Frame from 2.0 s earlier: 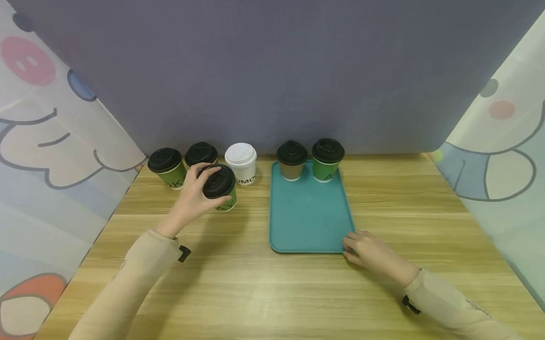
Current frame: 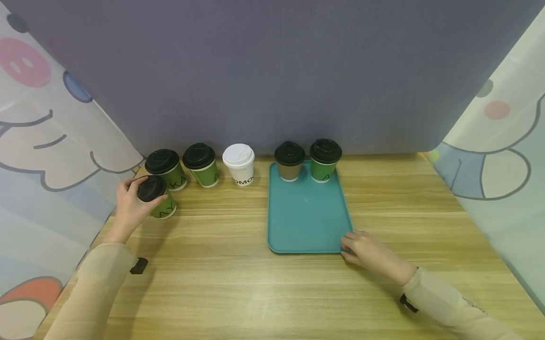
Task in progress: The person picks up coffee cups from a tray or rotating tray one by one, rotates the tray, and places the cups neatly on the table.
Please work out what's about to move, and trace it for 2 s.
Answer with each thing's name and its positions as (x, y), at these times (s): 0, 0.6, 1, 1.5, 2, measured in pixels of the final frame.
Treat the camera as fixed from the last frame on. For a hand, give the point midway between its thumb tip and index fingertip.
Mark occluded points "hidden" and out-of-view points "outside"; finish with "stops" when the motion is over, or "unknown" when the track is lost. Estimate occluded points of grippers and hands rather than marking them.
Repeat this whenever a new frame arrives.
left hand: (148, 188) (147, 187) (147, 183) (173, 173) (214, 164)

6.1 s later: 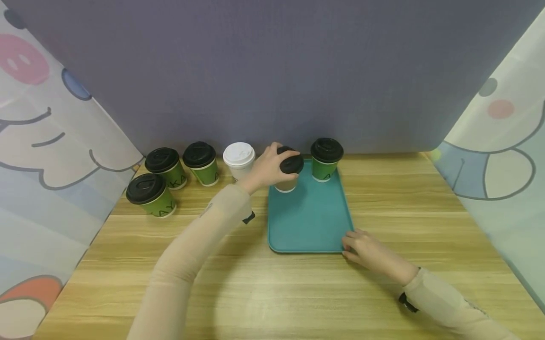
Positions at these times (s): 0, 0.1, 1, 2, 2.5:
brown paper cup with black lid: (288, 170) (286, 172) (257, 181) (221, 185) (210, 187)
left hand: (299, 164) (297, 166) (264, 176) (222, 179) (211, 180)

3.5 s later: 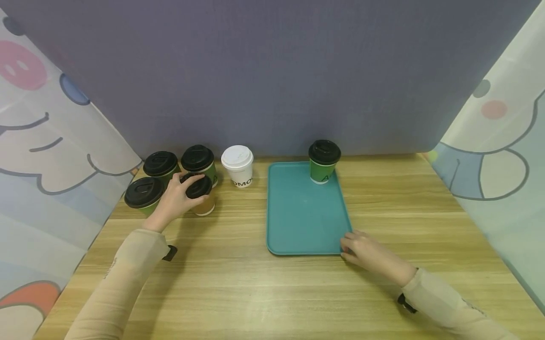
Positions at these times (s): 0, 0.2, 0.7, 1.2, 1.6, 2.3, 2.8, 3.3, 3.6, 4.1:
left hand: (199, 188) (199, 188) (199, 189) (201, 182) (215, 178) (250, 175) (280, 170) (303, 165) (314, 159) (332, 154)

